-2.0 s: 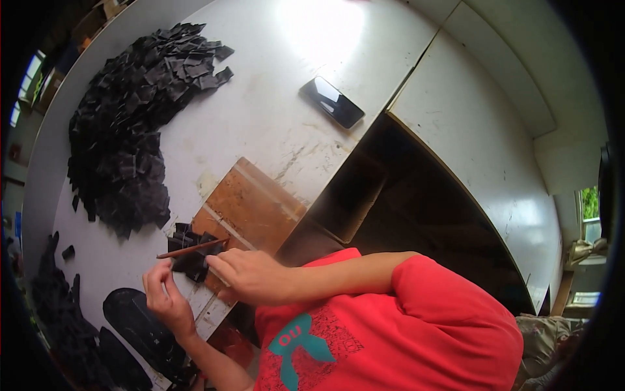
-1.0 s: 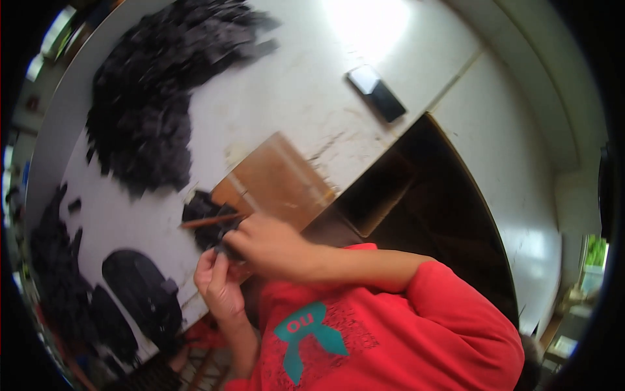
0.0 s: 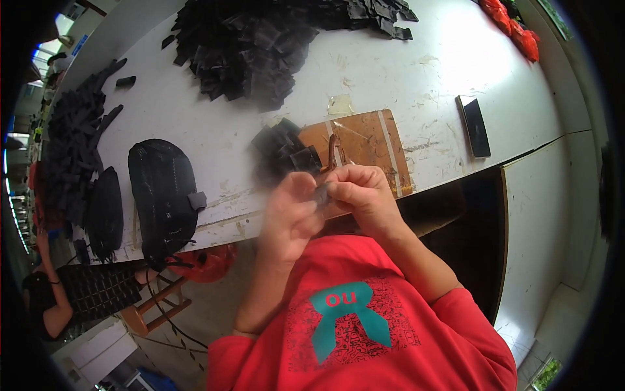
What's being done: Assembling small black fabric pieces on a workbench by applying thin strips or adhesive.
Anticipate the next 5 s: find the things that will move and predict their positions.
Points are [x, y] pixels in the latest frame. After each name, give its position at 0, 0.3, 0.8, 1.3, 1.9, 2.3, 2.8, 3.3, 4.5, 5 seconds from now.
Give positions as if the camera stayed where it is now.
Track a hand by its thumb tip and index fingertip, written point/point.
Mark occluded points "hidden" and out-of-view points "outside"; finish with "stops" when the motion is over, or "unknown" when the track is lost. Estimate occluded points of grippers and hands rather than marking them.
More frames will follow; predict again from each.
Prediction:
small black fabric piece: [321, 195] [351, 199] [327, 188] [325, 151] [303, 138] [313, 145] [319, 141] [319, 146] hidden hidden
left hand: [309, 195]/[303, 179] [289, 177]/[292, 168] [296, 172]/[299, 168] [303, 142]/[300, 119] [262, 138]/[269, 137] [310, 148]/[306, 132] [309, 147]/[313, 135] [309, 149]/[312, 140] [323, 187]/[321, 184] [319, 190]/[323, 185]
right hand: [330, 188]/[331, 187] [358, 176]/[364, 198] [344, 163]/[344, 187] [332, 127]/[333, 147] [325, 153]/[332, 129] [337, 150]/[337, 138] [335, 154]/[339, 143] [333, 156]/[340, 147] [338, 205]/[336, 192] [337, 171]/[327, 181]

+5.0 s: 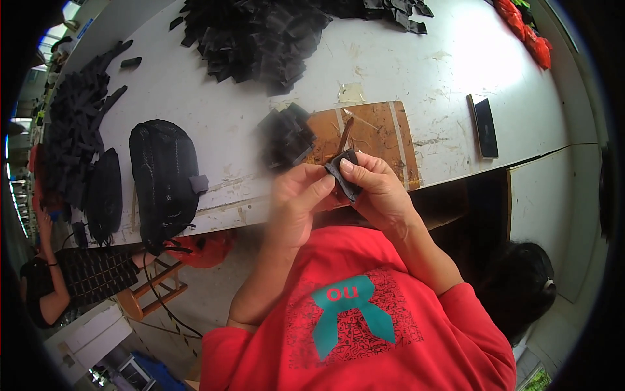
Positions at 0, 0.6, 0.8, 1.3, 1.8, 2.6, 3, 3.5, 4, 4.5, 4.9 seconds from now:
small black fabric piece: [344, 174] [336, 165] [339, 165] [340, 174] [340, 142] [351, 145] [323, 120] [324, 129] [307, 127] [286, 120] [302, 124]
left hand: [328, 177]/[332, 172] [334, 181]/[332, 178] [327, 172]/[320, 161] [320, 172]/[319, 161] [321, 133]/[332, 115] [352, 134]/[348, 116] [297, 116]/[299, 105] [303, 124]/[305, 123] [307, 134]/[309, 123] [274, 128]/[286, 124] [297, 138]/[304, 128]
right hand: [348, 158]/[336, 168] [341, 182]/[346, 175] [348, 173]/[351, 168] [357, 165]/[352, 179] [351, 107]/[350, 138] [360, 159]/[364, 119] [340, 142]/[355, 116] [344, 139]/[353, 130] [334, 150]/[347, 133] [319, 142]/[339, 139] [336, 139]/[343, 128]

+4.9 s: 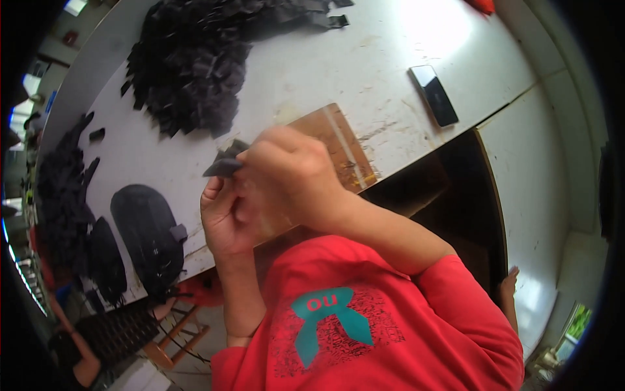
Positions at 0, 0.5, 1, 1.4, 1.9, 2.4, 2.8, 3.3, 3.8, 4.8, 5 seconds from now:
small black fabric piece: [223, 168] [439, 153] hidden hidden hidden hidden hidden hidden hidden hidden hidden
small black fabric piece: hidden hidden [283, 211] [290, 205] [283, 207] [278, 197] [275, 200] [258, 174] [253, 171] [244, 161] [252, 167]
left hand: [228, 178]/[231, 169] [259, 189]/[247, 178] [274, 222]/[275, 213] [275, 214]/[277, 207] [277, 211]/[277, 207] [266, 205]/[258, 197] [267, 203]/[260, 194] [236, 169]/[237, 154] [240, 165]/[235, 155] [236, 167]/[231, 161] [241, 171]/[236, 167]
right hand: [252, 172]/[250, 162] [440, 162]/[433, 171] [284, 200]/[278, 207] [290, 192]/[286, 199] [288, 197]/[289, 192] [285, 199]/[283, 192] [284, 193]/[281, 199] [251, 147]/[264, 167] [249, 198]/[256, 149] [256, 169]/[255, 157] [256, 170]/[257, 161]

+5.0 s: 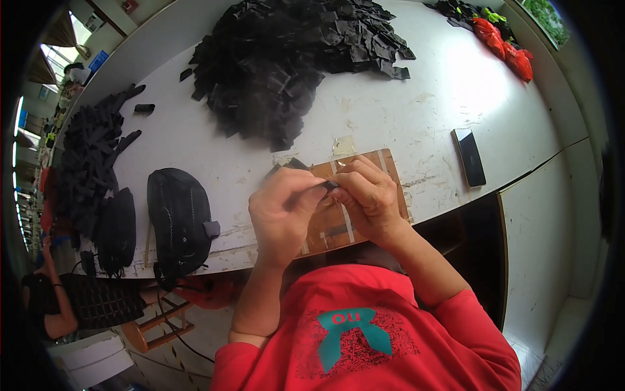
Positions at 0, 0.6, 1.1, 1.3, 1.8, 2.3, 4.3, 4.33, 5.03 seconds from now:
small black fabric piece: [329, 187] [351, 200] [347, 217] [351, 220] [433, 237] hidden hidden hidden hidden
small black fabric piece: hidden hidden hidden hidden hidden [298, 212] [331, 195] [333, 196] [315, 182]
left hand: [320, 187]/[317, 183] [346, 220]/[337, 207] [342, 224]/[336, 220] [345, 229]/[338, 224] [267, 171]/[262, 169] [284, 203]/[284, 199] [311, 187]/[318, 175] [315, 189]/[321, 176] [281, 180]/[290, 176]
right hand: [330, 190]/[334, 183] [367, 199]/[351, 220] [359, 227]/[361, 215] [366, 225]/[368, 216] [439, 237]/[440, 234] [316, 239]/[321, 220] [338, 169]/[338, 192] [338, 171]/[338, 194] [332, 193]/[341, 177]

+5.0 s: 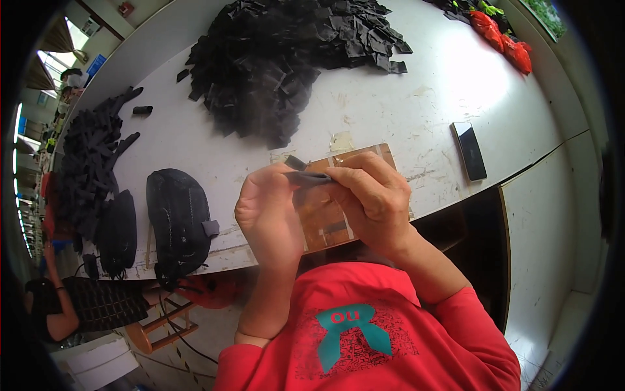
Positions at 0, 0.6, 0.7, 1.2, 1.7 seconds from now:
small black fabric piece: [309, 179] [313, 181] [339, 166] [342, 203] [427, 229]
left hand: [274, 178]/[282, 173] [287, 182]/[288, 171] [284, 190]/[280, 172] [331, 220]/[328, 213] [275, 164]/[269, 159]
right hand: [327, 190]/[335, 173] [334, 183]/[341, 179] [346, 186]/[352, 187] [352, 210]/[348, 224] [430, 235]/[429, 243]

